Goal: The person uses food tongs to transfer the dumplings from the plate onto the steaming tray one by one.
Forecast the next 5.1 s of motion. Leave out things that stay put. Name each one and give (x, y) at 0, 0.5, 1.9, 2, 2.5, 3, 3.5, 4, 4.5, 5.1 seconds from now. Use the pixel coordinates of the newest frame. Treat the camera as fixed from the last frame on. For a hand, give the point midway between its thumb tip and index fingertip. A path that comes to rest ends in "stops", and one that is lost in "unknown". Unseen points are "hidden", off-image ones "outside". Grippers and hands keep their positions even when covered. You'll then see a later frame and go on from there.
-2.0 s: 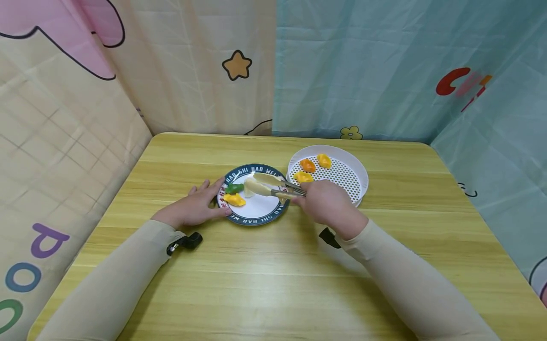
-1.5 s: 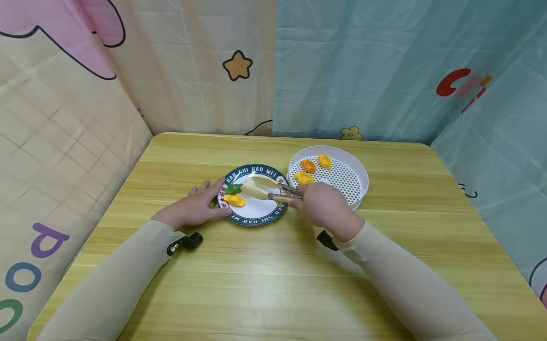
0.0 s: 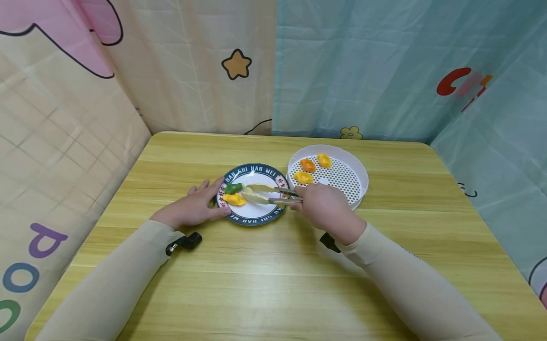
metal food tongs with cream tips: (274, 196) (290, 187) (353, 185) (353, 185) (353, 185) (353, 184) (357, 179) (342, 171) (282, 193) (271, 199)
white dumpling: (246, 190) (259, 179) (325, 174) stops
right hand: (292, 205) (311, 201) (372, 198) (372, 199) (372, 201) (372, 202) (375, 193) (359, 188) (302, 205) (288, 209)

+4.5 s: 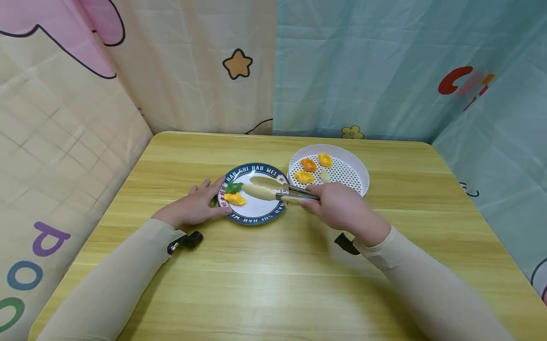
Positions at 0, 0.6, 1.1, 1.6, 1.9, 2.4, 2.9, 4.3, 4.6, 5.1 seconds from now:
metal food tongs with cream tips: (283, 192) (271, 199) (269, 199) (267, 201) (268, 201) (272, 198) (319, 176) (367, 180) (365, 180) (368, 175)
yellow dumpling: (234, 199) (234, 199) (234, 199) (235, 194) (236, 194) (239, 188) (287, 159) (341, 170) stops
right hand: (302, 205) (288, 209) (288, 211) (286, 213) (285, 210) (289, 204) (338, 188) (389, 198) (389, 199) (392, 194)

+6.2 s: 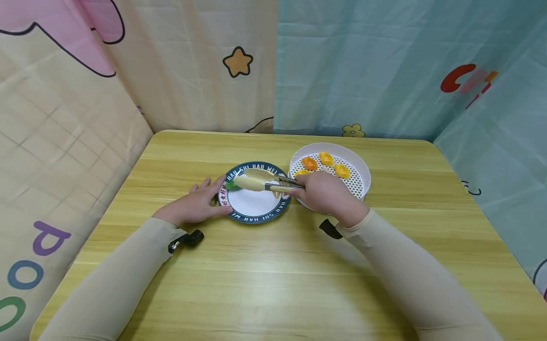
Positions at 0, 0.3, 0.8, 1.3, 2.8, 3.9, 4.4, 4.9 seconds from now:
metal food tongs with cream tips: (272, 184) (268, 184) (268, 185) (267, 187) (265, 190) (292, 178) (352, 178) (362, 189)
green dumpling: (232, 186) (232, 186) (232, 186) (232, 186) (234, 183) (258, 165) (317, 164) (325, 181)
right hand: (291, 195) (287, 196) (286, 196) (285, 198) (279, 196) (311, 191) (369, 193) (382, 198)

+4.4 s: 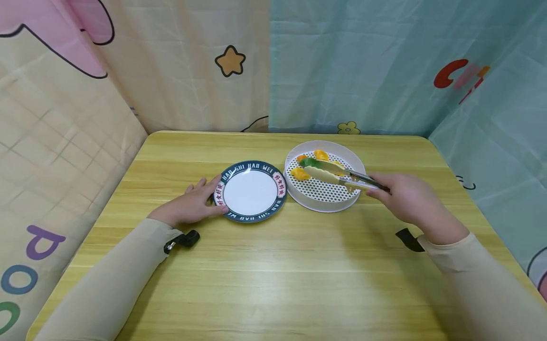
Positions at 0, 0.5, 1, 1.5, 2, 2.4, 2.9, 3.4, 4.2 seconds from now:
metal food tongs with cream tips: (345, 176) (356, 186) (357, 188) (357, 188) (361, 180) (347, 168) (295, 178) (267, 190) (264, 195)
green dumpling: (309, 163) (318, 180) (320, 185) stops
right hand: (362, 190) (375, 195) (375, 193) (377, 195) (382, 186) (362, 180) (315, 190) (288, 200) (283, 205)

